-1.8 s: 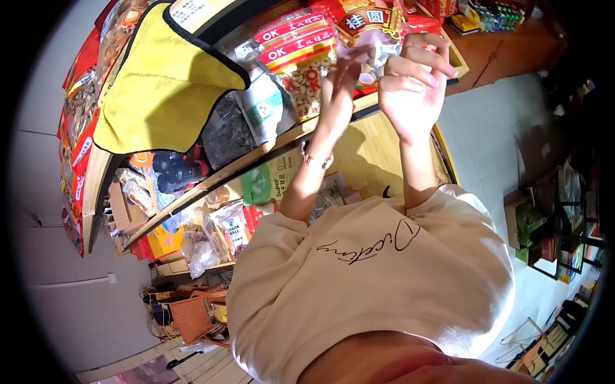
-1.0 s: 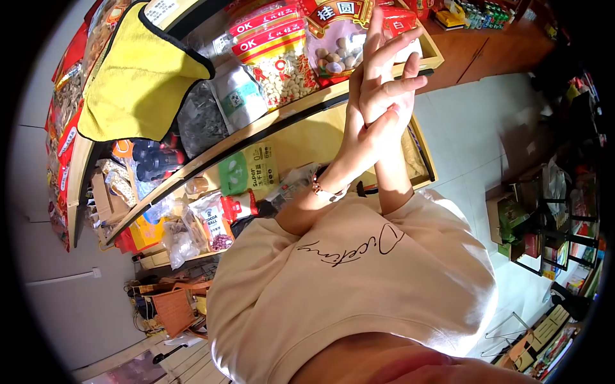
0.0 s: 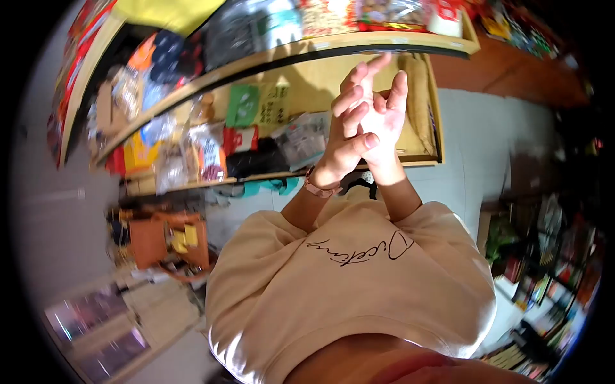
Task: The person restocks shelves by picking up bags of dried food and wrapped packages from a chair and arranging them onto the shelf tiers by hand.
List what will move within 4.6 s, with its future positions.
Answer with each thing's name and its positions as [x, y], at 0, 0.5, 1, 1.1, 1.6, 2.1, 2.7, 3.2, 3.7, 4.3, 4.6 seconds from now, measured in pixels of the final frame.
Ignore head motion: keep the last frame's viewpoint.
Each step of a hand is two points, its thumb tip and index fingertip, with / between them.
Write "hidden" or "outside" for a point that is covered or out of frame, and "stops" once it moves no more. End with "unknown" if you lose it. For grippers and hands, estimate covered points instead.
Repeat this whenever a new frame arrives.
left hand: [375, 143]/[366, 94] [272, 275]/[252, 256] [253, 303]/[244, 290] [245, 299]/[238, 287] [194, 272]/[193, 262] [177, 266]/[177, 258] [153, 272]/[153, 266] [149, 284]/[148, 278] [151, 280]/[151, 275] [149, 259]/[150, 256] [171, 255]/[176, 253]
right hand: [401, 80]/[381, 51] [257, 307]/[242, 301] [247, 332]/[222, 332] [247, 328]/[221, 326] [195, 290]/[191, 290] [180, 278]/[179, 279] [153, 280]/[152, 278] [154, 291]/[157, 287] [150, 290]/[156, 285] [150, 268]/[159, 265] [170, 251]/[169, 244]

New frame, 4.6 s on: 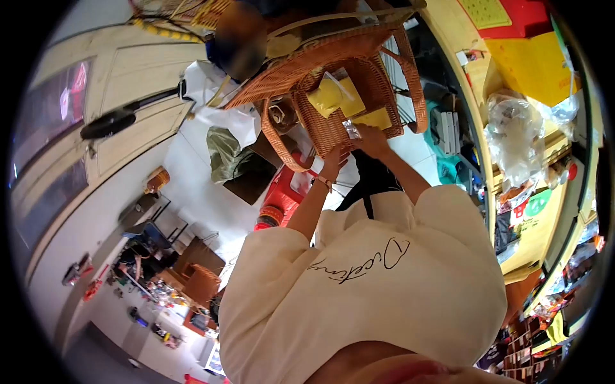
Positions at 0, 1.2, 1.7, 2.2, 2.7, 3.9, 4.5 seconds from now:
yellow vacuum-packed grain brick: [372, 120] [357, 152] [421, 213] [449, 285] [463, 293] [478, 322] [477, 325]
left hand: [341, 143]/[346, 143] [354, 154]/[347, 143] [428, 309]/[438, 277] [426, 373]/[443, 362] [443, 370]/[461, 364] [467, 371]/[482, 364] [466, 368]/[478, 363]
right hand: [352, 142]/[355, 122] [372, 176]/[383, 145] [441, 317]/[469, 284] [438, 369]/[455, 353] [449, 371]/[473, 355] [462, 371]/[475, 362] [462, 369]/[473, 363]

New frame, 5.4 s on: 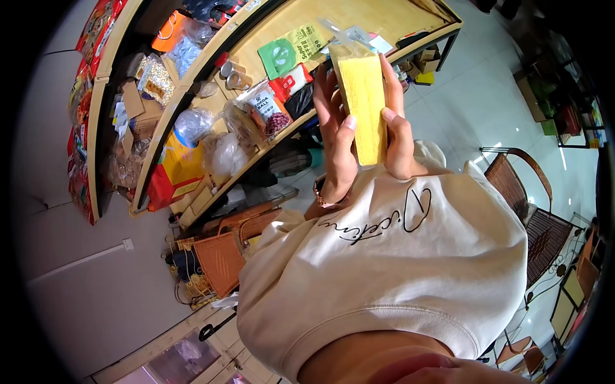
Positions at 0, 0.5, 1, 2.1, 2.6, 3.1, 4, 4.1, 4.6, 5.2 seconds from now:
yellow vacuum-packed grain brick: [362, 104] [323, 106] [348, 73] [351, 12] outside outside outside outside outside outside
left hand: [351, 122]/[325, 74] [285, 108]/[312, 80] [311, 83]/[338, 64] [338, 18]/[359, 20] outside outside outside outside stops
right hand: [386, 113]/[380, 59] [373, 114]/[349, 82] [411, 55]/[403, 86] outside/[375, 4] outside outside outside outside outside outside

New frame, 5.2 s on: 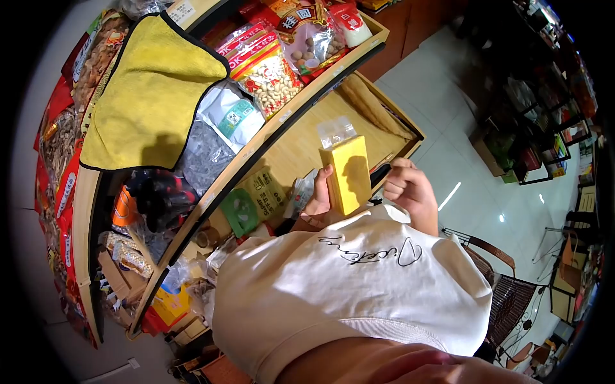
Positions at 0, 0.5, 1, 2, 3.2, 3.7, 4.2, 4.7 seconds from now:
yellow vacuum-packed grain brick: [347, 173] [342, 168] [344, 164] [300, 191] [263, 240] [297, 234] [328, 191] [362, 126]
left hand: [328, 167]/[353, 158] [317, 162]/[347, 152] [331, 168]/[346, 153] [293, 192]/[287, 165] [253, 243]/[247, 226] [285, 232]/[278, 209] [321, 187]/[314, 172] [358, 119]/[348, 109]
right hand: [387, 178]/[405, 178] [373, 200]/[388, 194] [352, 185]/[371, 185] [324, 194]/[331, 192] [270, 252]/[264, 237] [301, 244]/[300, 223] [328, 204]/[326, 181] [365, 135]/[359, 117]

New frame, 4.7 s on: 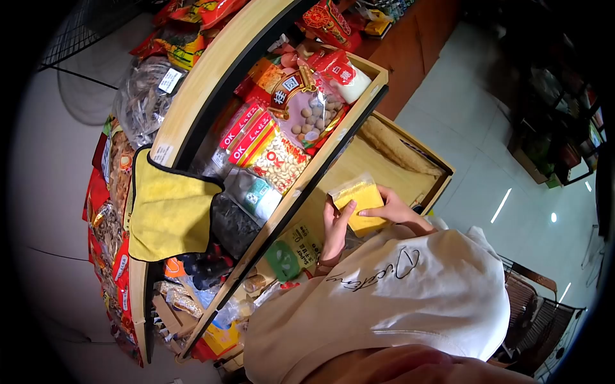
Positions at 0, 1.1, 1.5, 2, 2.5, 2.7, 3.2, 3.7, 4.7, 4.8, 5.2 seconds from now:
yellow vacuum-packed grain brick: [359, 205] [310, 40] [305, 44] [297, 50] [304, 50] hidden hidden hidden hidden hidden hidden
left hand: [353, 203]/[344, 189] [300, 53]/[297, 32] [301, 52]/[294, 36] [297, 50]/[287, 43] [300, 49]/[298, 47] [310, 46]/[304, 39] [374, 193]/[376, 190] [383, 298]/[383, 296] [406, 359]/[407, 357] [398, 361]/[398, 359] [347, 380]/[348, 377]
right hand: [362, 215]/[359, 193] [328, 60]/[328, 58] [313, 67]/[314, 64] [312, 65]/[310, 61] [316, 53]/[321, 48] [315, 53]/[317, 45] [378, 162]/[378, 154] [419, 218]/[416, 210] [362, 320]/[362, 315] [357, 319]/[357, 315] [316, 347]/[316, 343]

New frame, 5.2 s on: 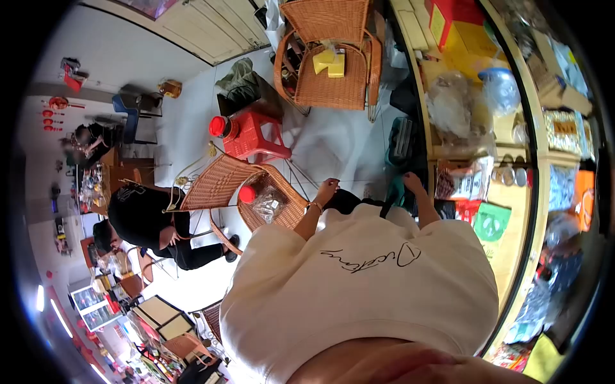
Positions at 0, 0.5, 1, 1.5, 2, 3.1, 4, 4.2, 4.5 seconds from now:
yellow vacuum-packed grain brick: [324, 61] [324, 61] [324, 61] [324, 61] [324, 61] [340, 87] [340, 205] [329, 228] [328, 261]
left hand: [336, 182]/[338, 183] [300, 163]/[302, 163] [278, 107]/[282, 109] [299, 85]/[300, 89] [344, 23]/[350, 30] [326, 36]/[329, 45] [355, 194]/[376, 204] [354, 229]/[350, 240] [352, 271]/[339, 278]
right hand: [402, 177]/[404, 175] [370, 150]/[373, 152] [328, 90]/[330, 92] [352, 95]/[356, 97] [337, 58]/[342, 58] [336, 77]/[353, 88] [329, 234]/[357, 243] [318, 267]/[345, 254] [315, 295]/[337, 280]

